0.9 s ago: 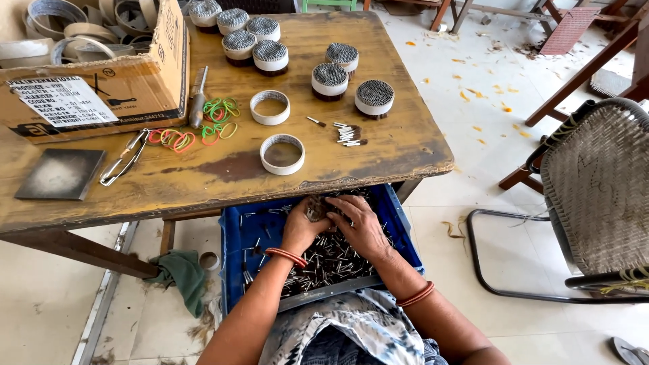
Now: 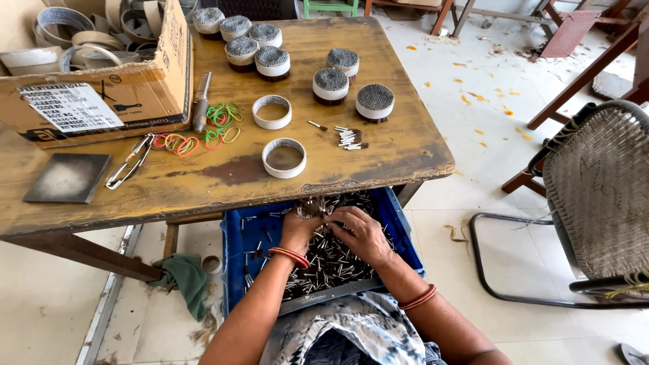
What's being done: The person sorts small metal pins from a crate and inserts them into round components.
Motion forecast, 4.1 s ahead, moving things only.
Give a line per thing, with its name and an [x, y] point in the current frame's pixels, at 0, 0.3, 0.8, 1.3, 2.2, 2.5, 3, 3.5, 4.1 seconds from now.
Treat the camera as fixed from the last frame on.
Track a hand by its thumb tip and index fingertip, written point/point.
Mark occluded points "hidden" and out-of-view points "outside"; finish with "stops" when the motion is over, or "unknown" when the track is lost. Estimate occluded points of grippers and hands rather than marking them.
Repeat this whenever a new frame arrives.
bunch of small metal pins with brown bristles: [312, 209] [312, 215] [320, 221] [322, 222] [332, 216] [339, 217] [323, 215] [336, 217] [318, 215]
left hand: [327, 217]/[322, 204] [325, 212]/[325, 205] [323, 223]/[325, 212] [328, 215]/[328, 206] [340, 228]/[331, 201] [349, 234]/[343, 204] [333, 216]/[334, 206] [347, 235]/[338, 197] [329, 213]/[330, 205]
right hand: [333, 224]/[332, 214] [325, 236]/[323, 217] [321, 236]/[314, 216] [334, 225]/[334, 215] [333, 223]/[332, 204] [349, 207]/[347, 202] [345, 217]/[341, 207] [342, 211]/[340, 206] [330, 234]/[331, 214]

